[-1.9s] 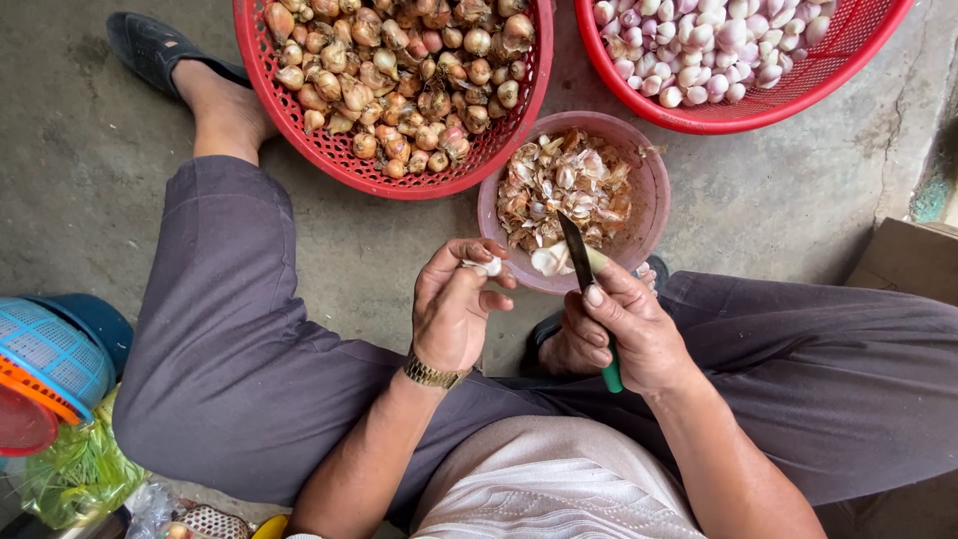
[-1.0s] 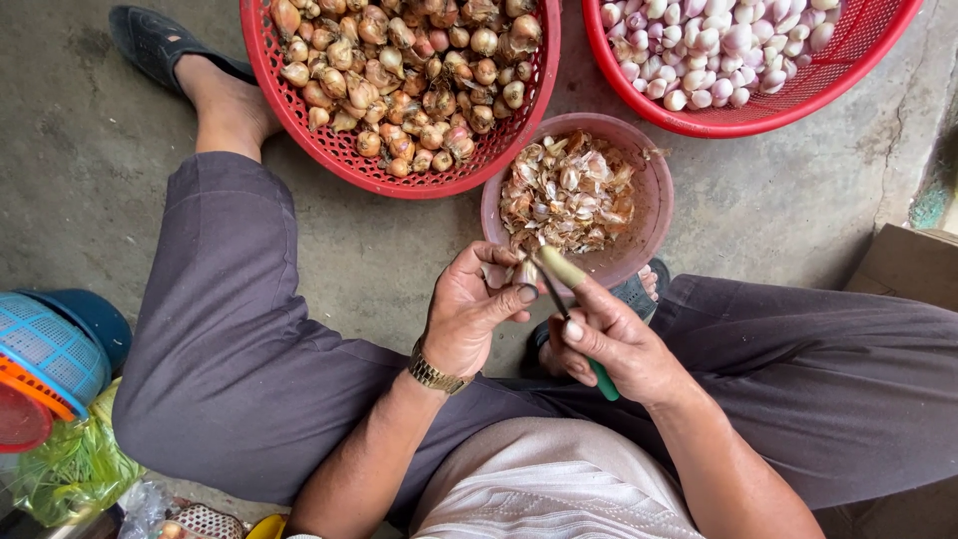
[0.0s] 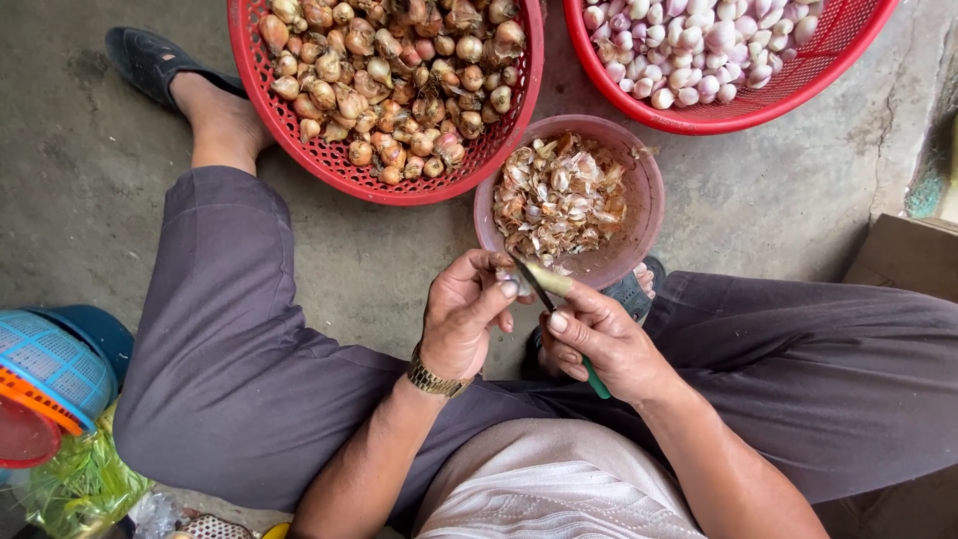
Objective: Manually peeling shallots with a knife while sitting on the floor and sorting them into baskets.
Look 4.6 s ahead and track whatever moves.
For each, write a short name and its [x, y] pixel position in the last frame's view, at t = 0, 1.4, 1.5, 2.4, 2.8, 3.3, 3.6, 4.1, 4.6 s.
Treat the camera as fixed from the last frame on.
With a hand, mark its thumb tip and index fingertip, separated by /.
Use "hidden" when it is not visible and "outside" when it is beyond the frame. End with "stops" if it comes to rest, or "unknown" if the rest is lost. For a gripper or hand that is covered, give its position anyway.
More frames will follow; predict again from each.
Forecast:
green-handled knife: [560, 322] [564, 331] [574, 315] [593, 280] [564, 320] [564, 311] [560, 316] [582, 289] [582, 294]
small pale purple shallot: [510, 281] [510, 292] [524, 300] [545, 208] [512, 263] [520, 265] [513, 269] stops
left hand: [512, 280]/[507, 264] [531, 298]/[514, 284] [540, 307]/[527, 287] [538, 217]/[547, 176] [512, 270]/[500, 221] [520, 275]/[514, 245] [512, 272]/[513, 251] [509, 264]/[509, 246] [509, 269]/[503, 255]
right hand: [558, 322]/[533, 274] [546, 317]/[529, 270] [559, 294]/[547, 251] [590, 268]/[593, 210] [559, 315]/[534, 259] [563, 307]/[535, 263] [557, 315]/[529, 271] [581, 284]/[567, 227] [578, 286]/[563, 230]

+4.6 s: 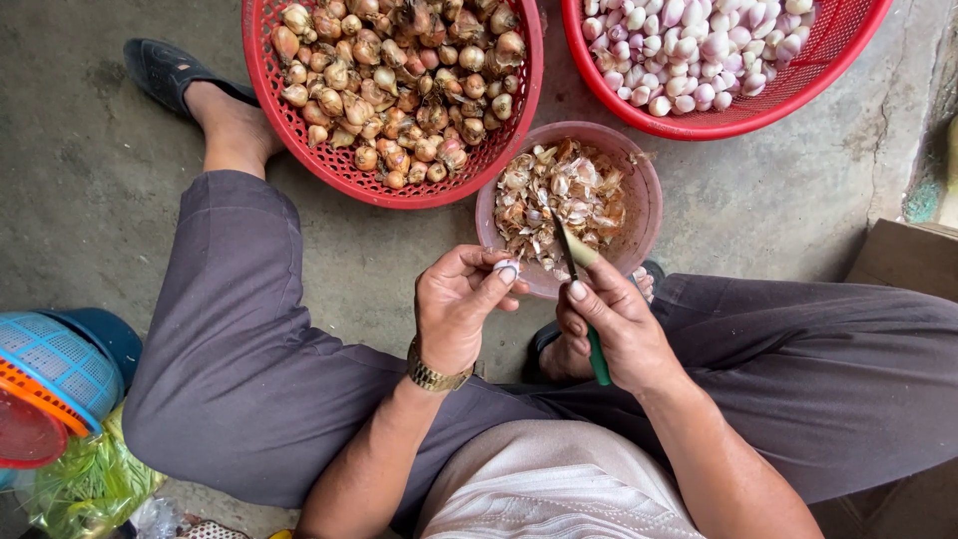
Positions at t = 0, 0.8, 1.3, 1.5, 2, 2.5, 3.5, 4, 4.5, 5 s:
green-handled knife: [581, 296] [588, 275] [628, 249] [578, 265] [562, 263] [553, 318] [550, 307] [552, 301] [567, 304] [578, 285]
small pale purple shallot: [506, 269] [540, 245] hidden hidden hidden hidden hidden hidden hidden hidden
small orange-skinned white shallot: hidden hidden hidden hidden [436, 168] [504, 270] [508, 276] [514, 278] [516, 264] [508, 262]
left hand: [509, 273]/[503, 260] [537, 235]/[540, 232] [436, 101]/[431, 93] [415, 169]/[408, 156] [456, 173]/[450, 149] [509, 290]/[501, 257] [516, 293]/[505, 279] [529, 290]/[509, 279] [518, 274]/[518, 248] [511, 279]/[507, 248]
right hand: [576, 288]/[561, 234] [588, 260]/[580, 213] [579, 260]/[588, 263] [527, 296]/[539, 250] [555, 281]/[542, 219] [550, 316]/[517, 265] [548, 322]/[519, 273] [543, 313]/[518, 283] [557, 298]/[535, 259] [573, 280]/[557, 233]

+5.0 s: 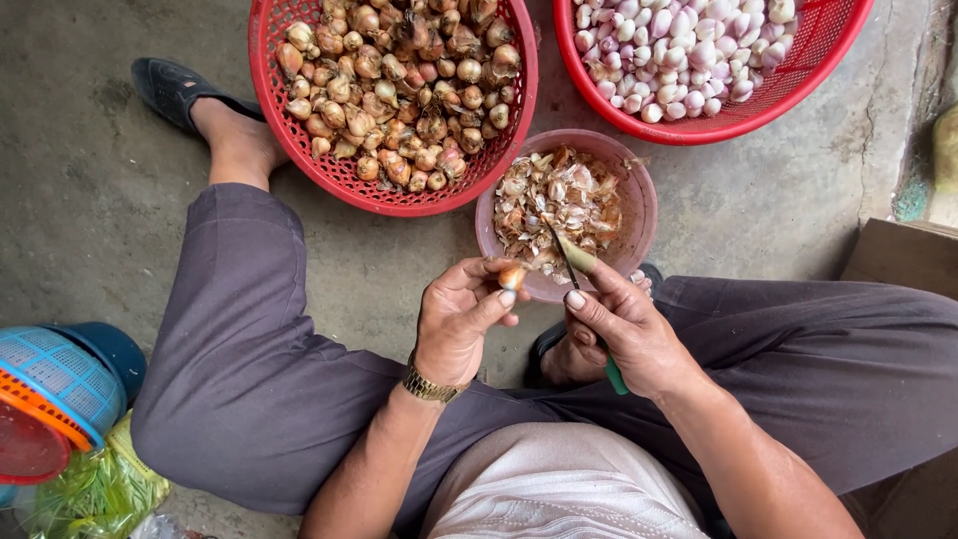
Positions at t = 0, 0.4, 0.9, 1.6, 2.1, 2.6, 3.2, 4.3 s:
green-handled knife: [581, 299] [567, 321] [570, 317] [569, 311] [551, 323] [560, 325] [586, 294] [571, 294]
small orange-skinned white shallot: [510, 277] [513, 281] [520, 277] [513, 277] [504, 276] [522, 302] [510, 276] hidden
left hand: [514, 294]/[509, 263] [511, 287]/[505, 263] [511, 289]/[507, 265] [506, 289]/[506, 256] [515, 290]/[505, 257] [540, 311]/[519, 289] [496, 279]/[508, 262] [424, 178]/[413, 166]
right hand: [576, 295]/[559, 248] [564, 319]/[532, 270] [569, 318]/[536, 269] [565, 309]/[543, 264] [549, 345]/[534, 260] [552, 330]/[529, 282] [583, 284]/[571, 245] [553, 281]/[551, 226]

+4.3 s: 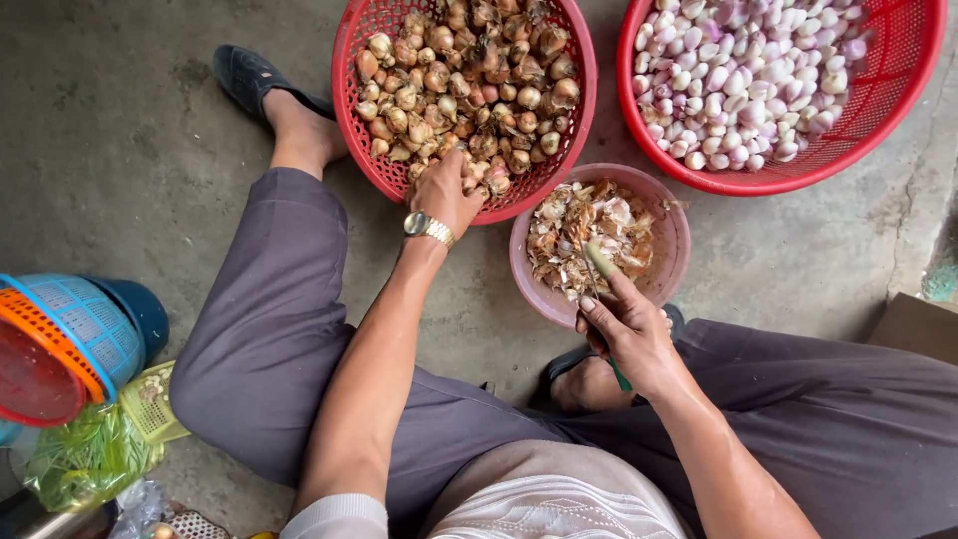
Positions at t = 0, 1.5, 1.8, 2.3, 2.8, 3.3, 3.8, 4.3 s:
green-handled knife: [602, 316] [598, 336] [589, 338] [587, 338] [611, 332] [597, 341] [607, 328] [615, 327]
handful of brown shallots: [470, 174] [532, 293] [529, 293] [535, 310] [541, 296] stops
left hand: [471, 192]/[463, 179] [555, 305]/[551, 284] [556, 308]/[545, 284] [567, 315]/[549, 304] [538, 297]/[540, 281] [545, 296]/[540, 281] [532, 285]/[542, 270] [557, 299]/[557, 272]
right hand: [586, 301]/[590, 249] [595, 338]/[578, 280] [582, 358]/[566, 291] [587, 355]/[567, 303] [603, 328]/[593, 282] [589, 343]/[573, 289] [602, 332]/[594, 276] [591, 313]/[603, 249]

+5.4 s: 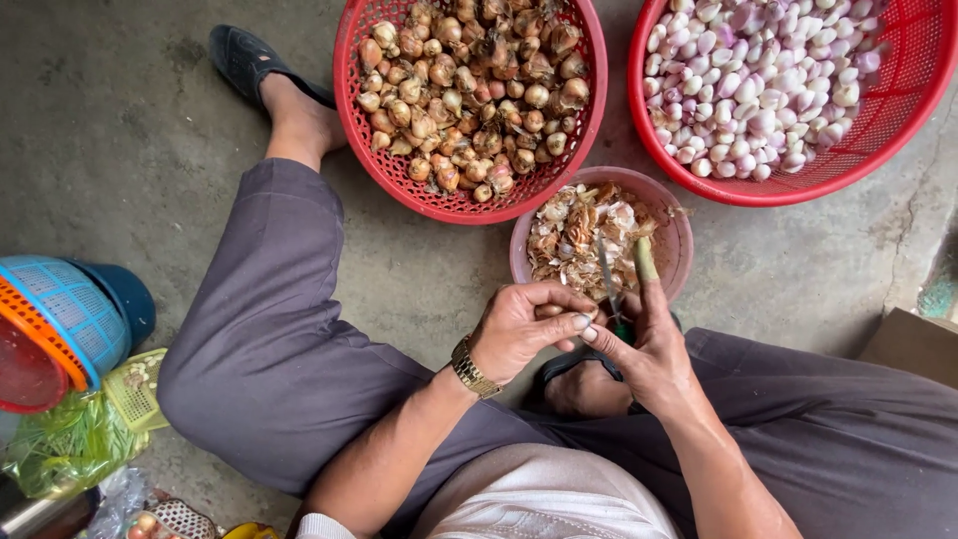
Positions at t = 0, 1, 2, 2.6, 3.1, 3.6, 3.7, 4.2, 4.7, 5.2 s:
green-handled knife: [614, 307] [605, 341] [607, 338] [613, 329] [619, 320] [607, 349] [609, 347] [605, 339] [596, 342] [594, 331]
handful of brown shallots: [566, 313] [553, 306] [547, 294] [554, 295] [548, 287] [719, 191] [730, 180] [553, 279] [549, 286] [547, 296]
left hand: [586, 324]/[587, 305] [574, 318]/[566, 302] [556, 304]/[552, 281] [564, 302]/[566, 281] [555, 293]/[556, 277] [768, 200]/[739, 169] [758, 190]/[750, 154] [542, 278]/[548, 264] [555, 301]/[547, 275] [559, 313]/[544, 288]
right hand: [578, 332]/[641, 236] [601, 336]/[587, 299] [599, 339]/[586, 288] [609, 328]/[597, 283] [615, 313]/[607, 266] [604, 292]/[603, 265] [606, 296]/[605, 262] [601, 324]/[581, 273] [586, 349]/[571, 280] [586, 342]/[572, 275]

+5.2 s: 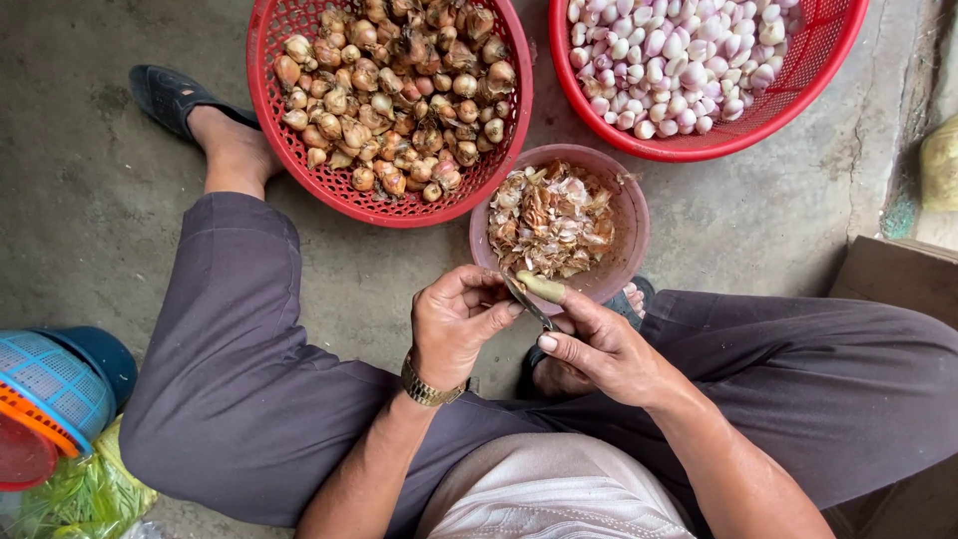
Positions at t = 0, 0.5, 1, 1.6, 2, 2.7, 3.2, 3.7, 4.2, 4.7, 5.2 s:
green-handled knife: [549, 325] [549, 321] [562, 322] [579, 297] [557, 332] [560, 332] [562, 327] [564, 322] [564, 316] [554, 327] [558, 324]
left hand: [519, 309]/[502, 286] [526, 312]/[510, 293] [521, 292]/[516, 274] [517, 305]/[515, 276] [511, 293]/[503, 271] [505, 287]/[504, 273] [503, 284]/[505, 268] [508, 293]/[510, 275] [510, 298]/[510, 275] [520, 302]/[508, 280] [518, 301]/[513, 282]
right hand: [544, 338]/[519, 272] [545, 336]/[528, 297] [553, 320]/[543, 280] [575, 297]/[561, 258] [545, 333]/[521, 264] [553, 339]/[527, 273] [554, 335]/[529, 264] [561, 328]/[535, 276] [561, 316]/[543, 267] [552, 338]/[528, 278] [551, 322]/[532, 282]

